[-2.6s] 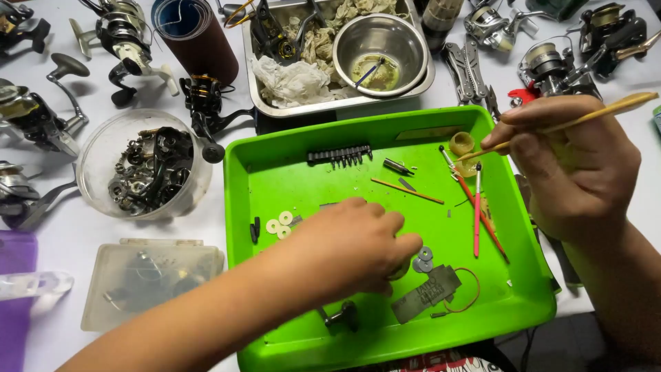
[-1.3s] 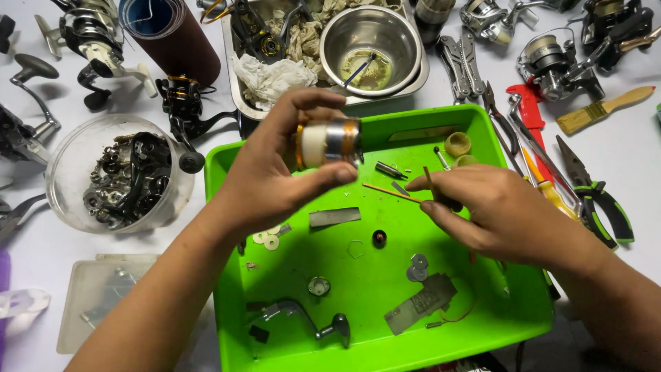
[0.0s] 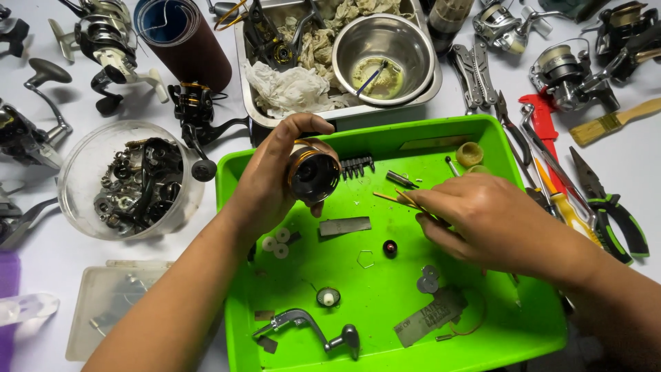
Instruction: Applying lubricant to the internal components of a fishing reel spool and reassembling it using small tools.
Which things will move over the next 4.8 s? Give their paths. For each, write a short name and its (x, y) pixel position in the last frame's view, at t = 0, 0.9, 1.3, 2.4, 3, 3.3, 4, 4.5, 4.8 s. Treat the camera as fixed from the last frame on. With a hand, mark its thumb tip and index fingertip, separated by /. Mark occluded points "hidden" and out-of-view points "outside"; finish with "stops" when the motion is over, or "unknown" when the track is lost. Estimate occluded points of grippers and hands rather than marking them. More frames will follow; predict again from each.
silver and gold reel spool: (313, 172) (338, 186) (341, 187) (346, 171) (352, 185) (356, 193) (354, 194) stops
thin yellow brush: (426, 211) (441, 203) (426, 195) (425, 125) (438, 151) (424, 163) (417, 180) (412, 183) (408, 187)
left hand: (289, 129)/(327, 130) (334, 184)/(351, 166) (334, 178)/(355, 164) (369, 206)/(356, 130) (366, 225)/(362, 156) (360, 225)/(365, 172) (370, 230)/(362, 176) (374, 226)/(358, 175) (371, 220)/(355, 172)
right hand: (424, 222)/(405, 195) (410, 201)/(397, 187) (400, 197)/(384, 181) (427, 127)/(400, 113) (417, 165)/(403, 138) (405, 176)/(387, 151) (391, 186)/(380, 167) (391, 187)/(378, 168) (386, 190)/(370, 174)

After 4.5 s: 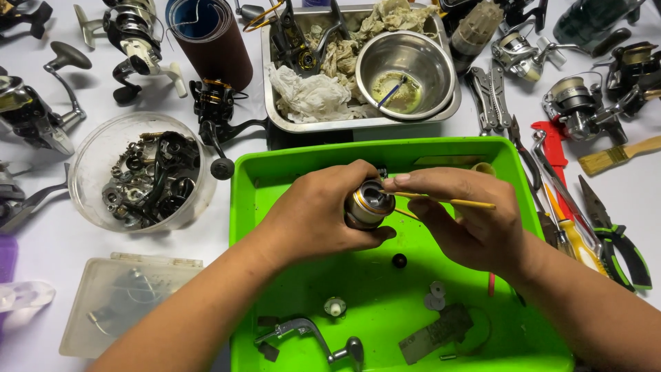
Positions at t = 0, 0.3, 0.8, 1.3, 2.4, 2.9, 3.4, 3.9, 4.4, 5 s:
silver and gold reel spool: (369, 205) (367, 202) (364, 202) (364, 198) (370, 202) (370, 200) (372, 199) (369, 197) (362, 189) (364, 192)
thin yellow brush: (436, 199) (431, 203) (423, 233) (431, 247) (454, 228) (452, 223) (455, 218) (444, 204) (442, 212) (445, 218)
left hand: (388, 239)/(377, 186) (386, 233)/(373, 183) (382, 230)/(371, 185) (382, 226)/(368, 178) (388, 228)/(381, 183) (393, 228)/(385, 182) (392, 232)/(386, 181) (386, 232)/(386, 178) (389, 222)/(370, 164) (394, 226)/(373, 166)
right hand: (413, 202)/(403, 181) (409, 204)/(395, 187) (407, 224)/(381, 205) (409, 227)/(387, 209) (417, 214)/(403, 206) (414, 212)/(402, 203) (415, 205)/(405, 201) (414, 201)/(397, 192) (409, 202)/(394, 193) (409, 205)/(395, 196)

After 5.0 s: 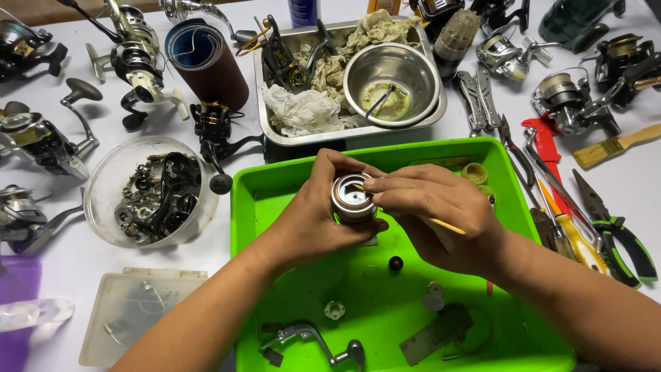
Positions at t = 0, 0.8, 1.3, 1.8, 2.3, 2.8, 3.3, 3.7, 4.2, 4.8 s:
silver and gold reel spool: (353, 198) (351, 190) (351, 194) (351, 193) (347, 183) (345, 178) (351, 180) (353, 183) stops
thin yellow brush: (426, 218) (426, 210) (432, 217) (437, 198) (432, 184) (426, 175) (432, 185) (429, 198) (424, 212) (429, 216)
left hand: (384, 229)/(360, 173) (375, 221)/(375, 164) (371, 227)/(369, 168) (370, 222)/(361, 166) (374, 214)/(356, 145) (376, 209)/(357, 169) (377, 208)/(365, 147) (376, 211)/(367, 154) (377, 214)/(364, 158) (380, 218)/(372, 159)
right hand: (391, 208)/(377, 201) (399, 198)/(380, 191) (397, 205)/(383, 198) (405, 197)/(392, 186) (407, 188)/(393, 179) (409, 184)/(392, 173) (410, 185)/(392, 175) (403, 194)/(386, 186) (399, 201)/(379, 192) (402, 201)/(384, 193)

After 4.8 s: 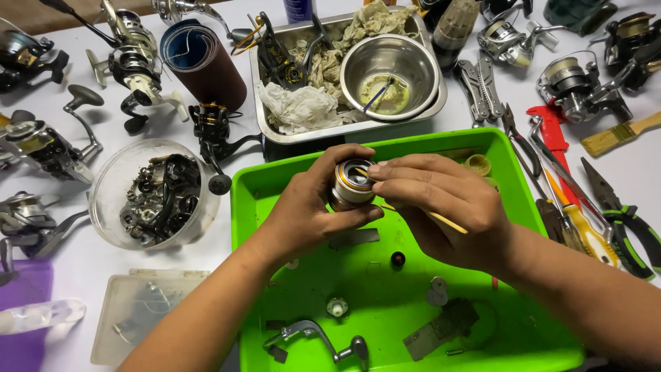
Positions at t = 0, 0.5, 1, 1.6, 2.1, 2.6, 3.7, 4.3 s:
silver and gold reel spool: (352, 184) (352, 196) (352, 201) (354, 195) (356, 196) (357, 199) (335, 171) (325, 163)
thin yellow brush: (424, 211) (425, 203) (435, 199) (432, 189) (426, 184) (423, 185) (510, 118) (457, 279)
left hand: (378, 213)/(368, 155) (380, 231)/(376, 176) (374, 238)/(378, 179) (373, 232)/(375, 179) (371, 235)/(374, 177) (374, 237)/(376, 182) (361, 197)/(353, 149) (356, 189)/(340, 142)
right hand: (396, 197)/(378, 189) (392, 201)/(374, 194) (408, 198)/(391, 199) (412, 188)/(396, 187) (408, 185)/(394, 184) (407, 186)/(391, 186) (478, 122)/(458, 122) (463, 293)/(450, 272)

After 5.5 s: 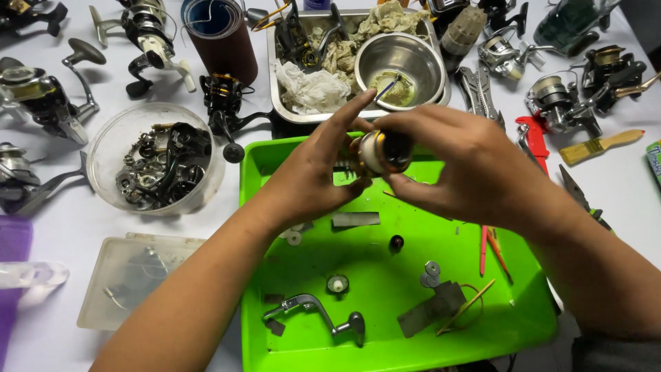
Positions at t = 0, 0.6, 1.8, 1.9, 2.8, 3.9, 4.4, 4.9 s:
silver and gold reel spool: (380, 152) (379, 291) stops
white felt washer: (293, 238) (293, 238) (293, 238) (290, 236) (380, 294) stops
left hand: (367, 186)/(373, 93) (355, 146)/(371, 127) (329, 119)/(336, 79) (329, 118)/(339, 81) (337, 120)/(350, 108) (340, 125)/(356, 111) (341, 120)/(353, 99) (341, 122)/(352, 95)
right hand: (389, 173)/(377, 128) (399, 312)/(369, 277) (318, 231)/(324, 228) (289, 229)/(313, 227) (388, 303)/(388, 289) (436, 284)/(426, 257) (431, 276)/(432, 259) (429, 274)/(440, 265)

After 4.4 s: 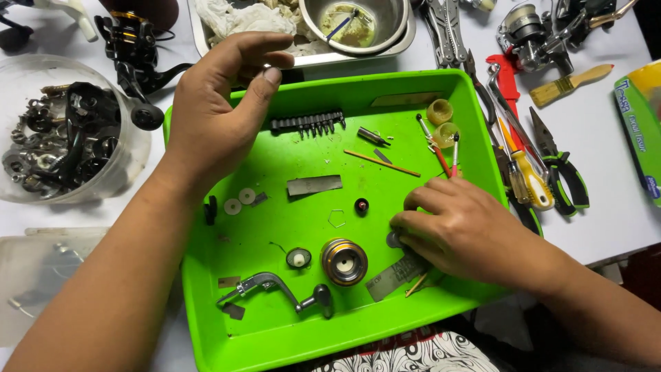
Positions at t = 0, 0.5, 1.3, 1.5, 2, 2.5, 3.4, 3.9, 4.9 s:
silver and gold reel spool: (344, 261) (344, 261) (344, 261) (344, 261) (344, 261) (357, 256) (337, 155) (309, 101) (283, 75)
white felt washer: (345, 265) (345, 265) (345, 265) (345, 265) (345, 265) (359, 257) hidden hidden hidden
dark gray metal washer: hidden hidden hidden hidden (403, 224) (412, 189) (338, 152) (308, 98) (282, 72)
left hand: (276, 71)/(288, 42) (276, 73)/(285, 36) (278, 76)/(291, 41) (281, 82)/(296, 50) (334, 287)/(372, 211) (342, 283)/(377, 239) (346, 181)/(352, 136) (319, 126)/(313, 82) (300, 104)/(283, 50)
right hand: (399, 243)/(399, 225) (397, 240)/(408, 230) (413, 244)/(419, 224) (414, 245)/(419, 227) (416, 235)/(407, 224) (421, 199)/(418, 182) (348, 148)/(337, 142) (297, 202)/(285, 194) (247, 204)/(241, 206)

